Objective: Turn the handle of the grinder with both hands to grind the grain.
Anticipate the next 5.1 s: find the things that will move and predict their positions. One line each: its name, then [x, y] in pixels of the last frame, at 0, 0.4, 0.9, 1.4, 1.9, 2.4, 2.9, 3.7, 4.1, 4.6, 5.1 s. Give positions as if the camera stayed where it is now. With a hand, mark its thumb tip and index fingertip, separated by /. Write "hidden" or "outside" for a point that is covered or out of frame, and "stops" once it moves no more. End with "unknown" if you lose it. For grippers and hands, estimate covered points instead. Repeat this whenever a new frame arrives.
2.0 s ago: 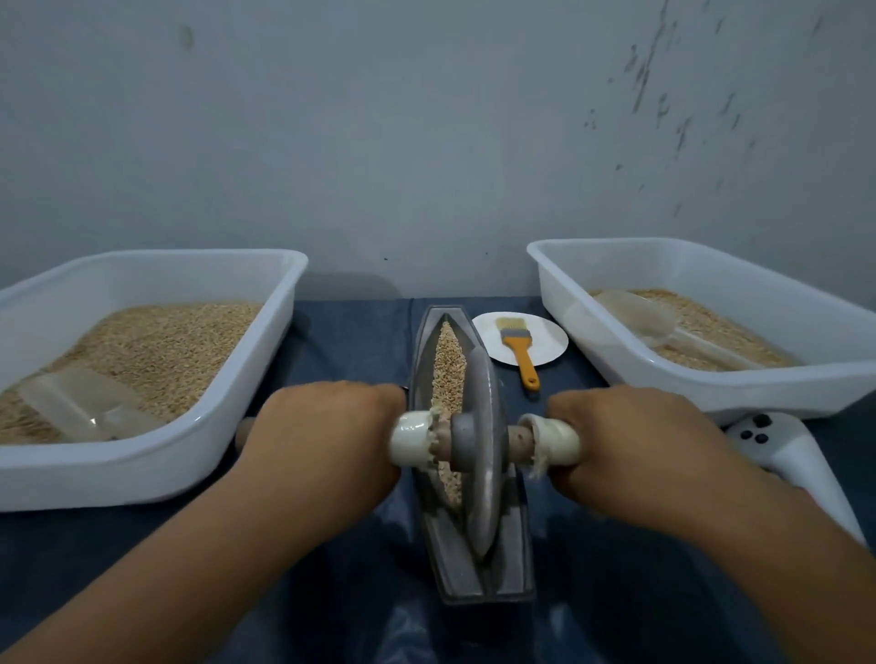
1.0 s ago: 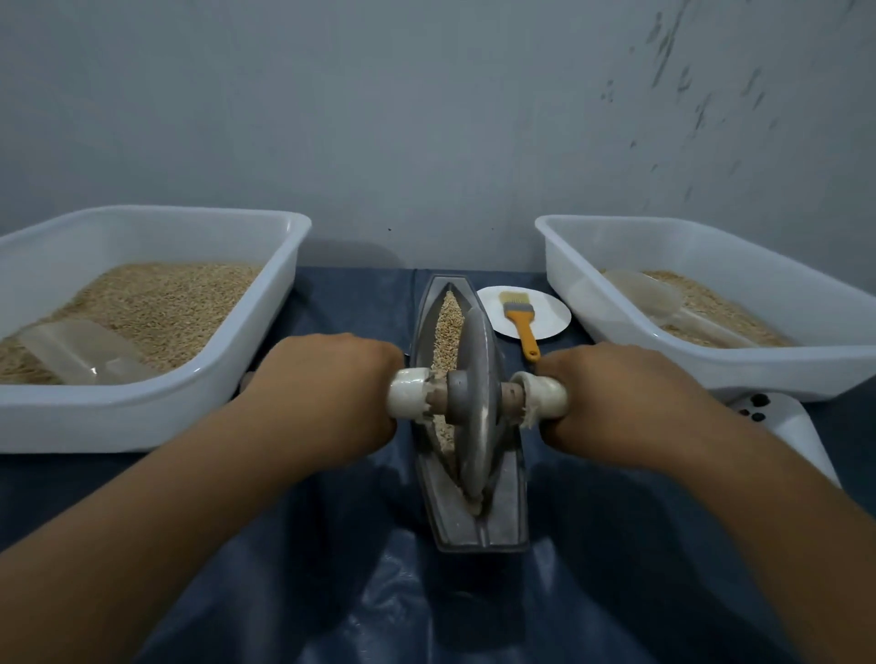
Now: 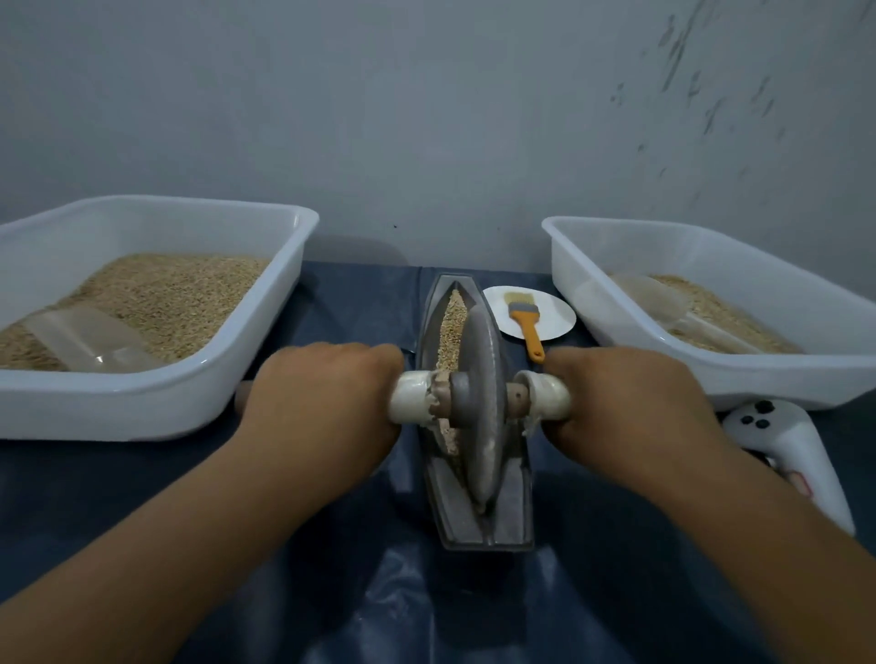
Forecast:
metal grinding wheel with wooden axle handles: [480, 398] [466, 317] [480, 375] [464, 331] [475, 343] [475, 360] [467, 358] [459, 325] [476, 392] [468, 312] [482, 399]
left hand: [385, 411]/[377, 398] [400, 321]/[396, 311] [400, 362]/[392, 360] [408, 340]/[403, 323] [404, 338]/[405, 325] [395, 352]/[397, 341] [396, 359]/[396, 348] [400, 332]/[399, 320] [385, 394]/[378, 390] [404, 306]/[407, 298] [386, 394]/[384, 390]
right hand: [543, 412]/[560, 397] [520, 333]/[525, 326] [539, 393]/[548, 383] [529, 348]/[525, 338] [538, 365]/[527, 352] [544, 369]/[540, 363] [539, 365]/[536, 357] [521, 334]/[523, 326] [558, 399]/[562, 391] [520, 326]/[524, 321] [555, 411]/[566, 404]

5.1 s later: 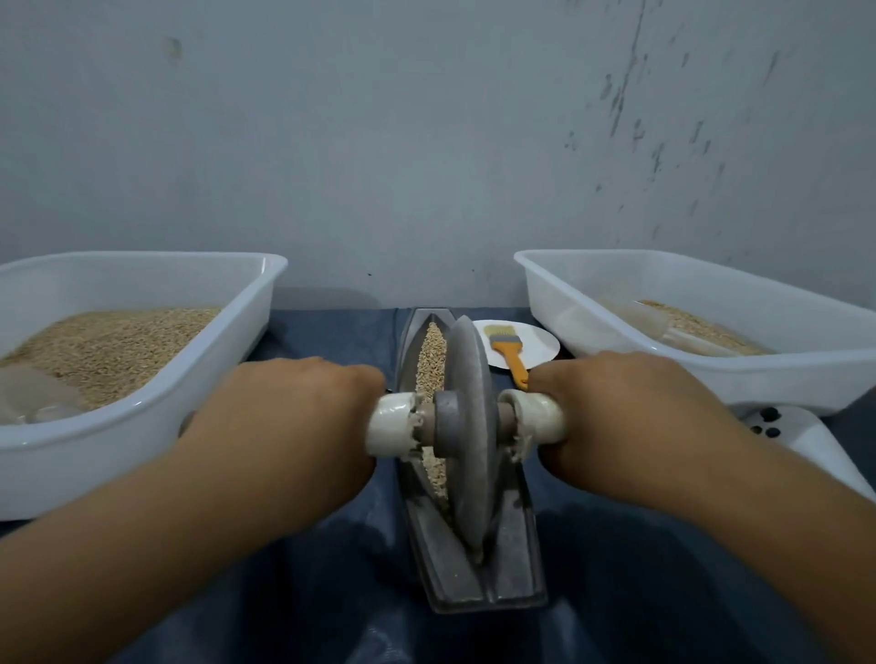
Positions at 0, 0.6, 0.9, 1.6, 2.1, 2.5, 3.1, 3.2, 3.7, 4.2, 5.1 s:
metal grinding wheel with wooden axle handles: [468, 426] [443, 351] [466, 419] [444, 351] [467, 406] [442, 330] [475, 417] [461, 394] [443, 361] [459, 388] [466, 413]
left hand: [359, 431]/[354, 423] [375, 358]/[376, 346] [365, 426]/[355, 417] [373, 363]/[373, 351] [356, 412]/[346, 408] [367, 337]/[370, 331] [351, 423]/[344, 416] [358, 401]/[351, 394] [367, 375]/[363, 366] [362, 394]/[354, 389] [348, 431]/[344, 419]
right hand: [551, 434]/[561, 423] [510, 364]/[508, 353] [559, 432]/[563, 420] [510, 360]/[512, 351] [543, 418]/[548, 410] [510, 343]/[509, 335] [555, 433]/[563, 421] [533, 408]/[535, 396] [514, 371]/[515, 361] [526, 398]/[528, 389] [555, 413]/[560, 404]

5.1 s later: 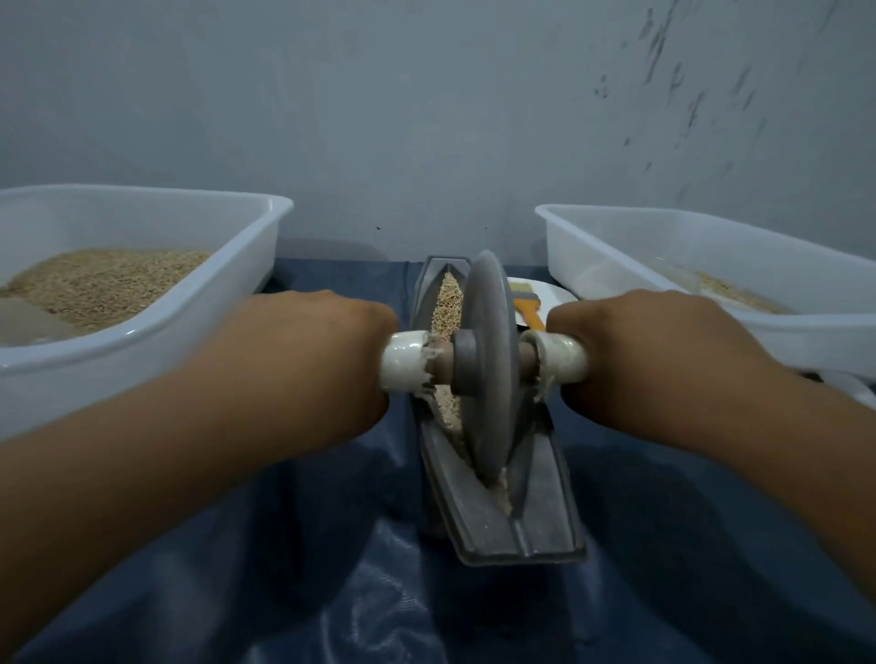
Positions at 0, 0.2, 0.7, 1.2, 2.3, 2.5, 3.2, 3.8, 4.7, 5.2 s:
metal grinding wheel with wooden axle handles: [489, 363] [467, 312] [473, 342] [467, 310] [465, 295] [459, 301] [464, 314] [501, 376] [472, 341] [465, 321]
left hand: [360, 378]/[357, 364] [375, 327]/[372, 315] [369, 357]/[363, 343] [378, 317]/[375, 306] [382, 299]/[386, 286] [379, 312]/[377, 301] [382, 319]/[376, 307] [358, 383]/[349, 366] [376, 345]/[372, 336] [386, 329]/[375, 320]
right hand: [585, 368]/[593, 356] [543, 326]/[537, 312] [564, 347]/[559, 338] [540, 326]/[538, 315] [530, 312]/[535, 303] [531, 314]/[536, 300] [535, 323]/[537, 311] [601, 408]/[605, 389] [559, 359]/[553, 348] [537, 329]/[541, 317]

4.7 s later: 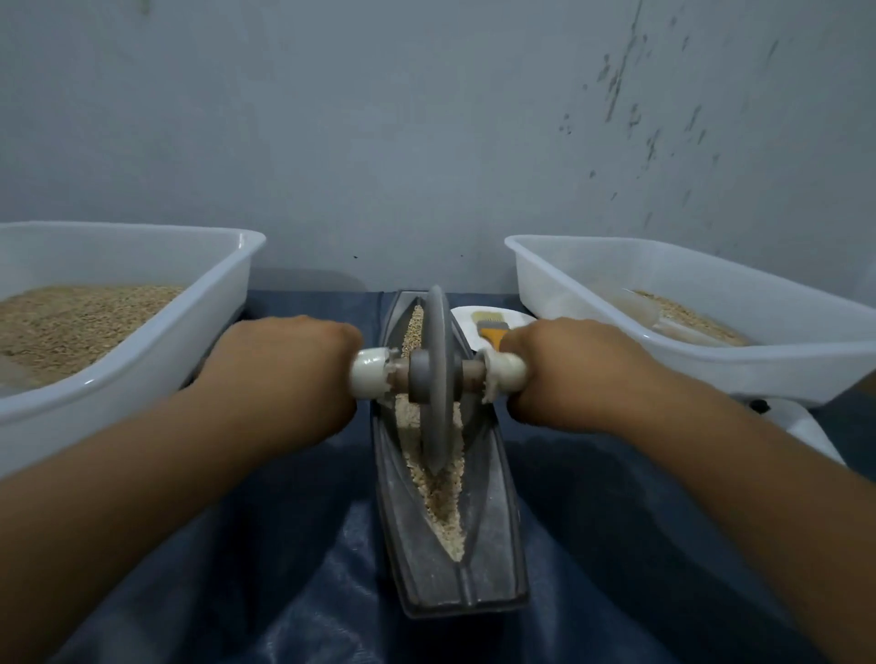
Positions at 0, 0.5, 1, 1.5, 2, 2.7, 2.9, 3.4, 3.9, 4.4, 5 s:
metal grinding wheel with wooden axle handles: [437, 376] [432, 356] [444, 384] [433, 354] [449, 394] [427, 334] [438, 368] [444, 378] [440, 374] [438, 372] [455, 400]
left hand: [342, 382]/[337, 374] [354, 365]/[342, 357] [350, 389]/[339, 380] [359, 356]/[347, 349] [354, 389]/[343, 382] [360, 341]/[355, 327] [361, 365]/[354, 356] [357, 380]/[351, 368] [360, 373]/[350, 365] [362, 377]/[353, 362] [355, 400]/[347, 389]
right hand: [522, 392]/[516, 381] [502, 362]/[505, 350] [518, 409]/[524, 393] [499, 359]/[503, 347] [528, 416]/[532, 403] [489, 336]/[495, 323] [510, 376]/[511, 366] [509, 390]/[509, 378] [516, 389]/[511, 377] [506, 379]/[504, 369] [531, 437]/[532, 415]

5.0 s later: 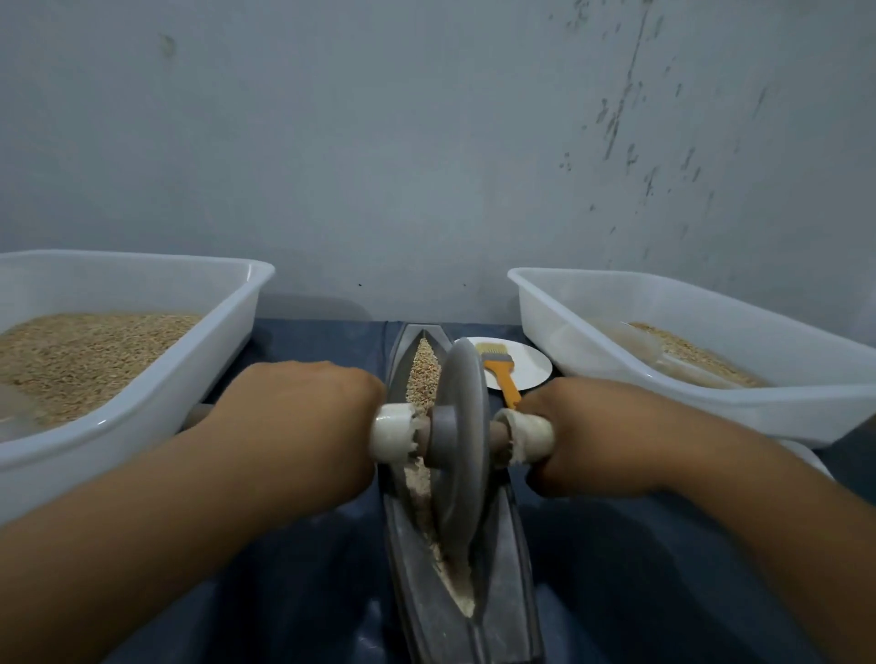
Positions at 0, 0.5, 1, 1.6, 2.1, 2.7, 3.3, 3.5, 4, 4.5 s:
metal grinding wheel with wooden axle handles: [461, 440] [434, 370] [474, 454] [435, 350] [481, 459] [437, 376] [446, 384] [432, 353] [465, 460] [433, 353]
left hand: [361, 438]/[355, 428] [369, 377]/[363, 366] [363, 446]/[359, 444] [368, 351]/[373, 341] [346, 464]/[356, 431] [364, 396]/[370, 362] [353, 386]/[351, 371] [352, 366]/[356, 353] [304, 489]/[300, 456] [350, 359]/[351, 349]
right hand: [538, 478]/[539, 456] [489, 375]/[498, 367] [554, 491]/[549, 474] [492, 360]/[493, 352] [564, 495]/[562, 468] [509, 394]/[502, 372] [516, 403]/[511, 384] [508, 371]/[510, 364] [558, 474]/[577, 458] [505, 373]/[507, 363]

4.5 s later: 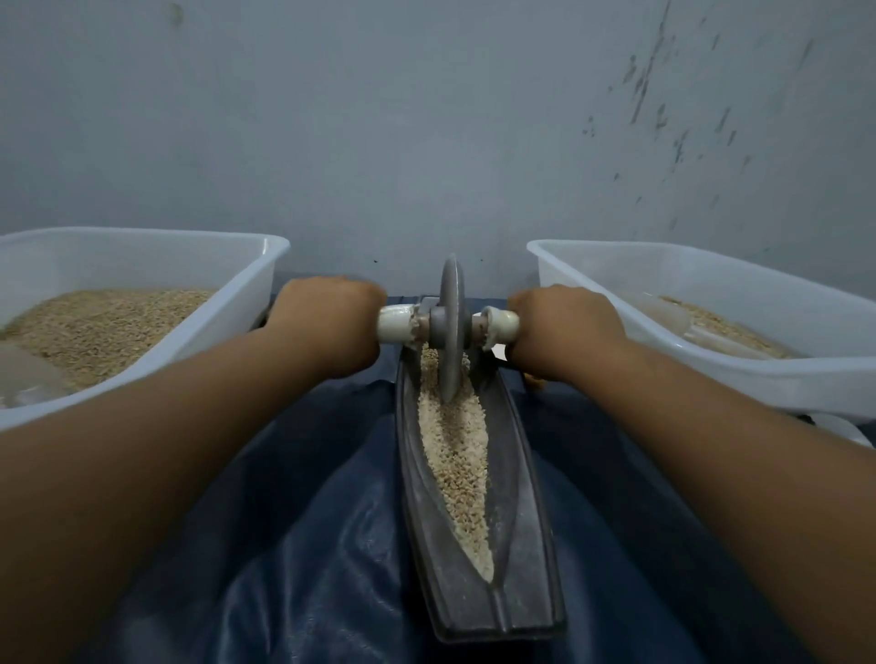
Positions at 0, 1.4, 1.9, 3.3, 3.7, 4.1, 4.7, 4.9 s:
metal grinding wheel with wooden axle handles: [450, 326] [487, 430] [452, 329] [482, 412] [462, 372] [454, 355] [462, 378] [452, 332]
left hand: [366, 333]/[367, 323] [345, 444]/[343, 423] [375, 334]/[378, 323] [368, 412]/[359, 401] [376, 382]/[373, 365] [376, 362]/[374, 348] [373, 387]/[373, 371] [379, 333]/[380, 322]
right hand: [525, 347]/[527, 336] [590, 460]/[592, 436] [520, 345]/[525, 335] [562, 431]/[565, 421] [526, 383]/[527, 373] [525, 359]/[522, 351] [537, 381]/[520, 370] [511, 340]/[513, 330]

